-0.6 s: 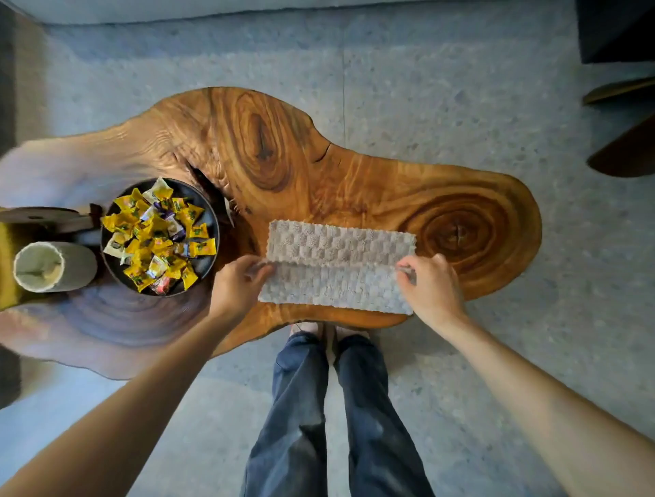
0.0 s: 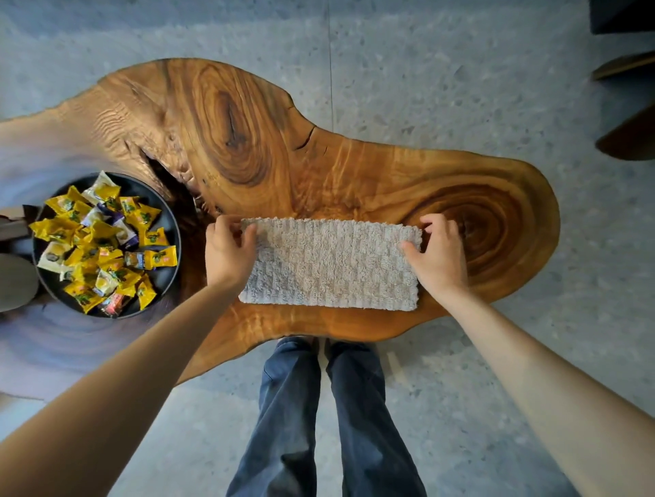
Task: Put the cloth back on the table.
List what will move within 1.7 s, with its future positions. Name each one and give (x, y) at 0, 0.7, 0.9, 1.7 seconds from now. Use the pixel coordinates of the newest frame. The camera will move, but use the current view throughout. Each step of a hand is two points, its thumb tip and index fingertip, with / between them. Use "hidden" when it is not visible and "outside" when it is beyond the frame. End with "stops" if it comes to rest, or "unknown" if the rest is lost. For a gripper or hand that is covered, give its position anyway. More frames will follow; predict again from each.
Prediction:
grey textured cloth: (331, 263) (336, 272) (312, 273) (304, 272)
left hand: (252, 224)/(238, 221) (275, 277)/(266, 254) (266, 285)/(266, 260) (298, 291)/(293, 250)
right hand: (404, 242)/(421, 223) (387, 254)/(398, 243) (315, 271)/(323, 249) (319, 289)/(329, 246)

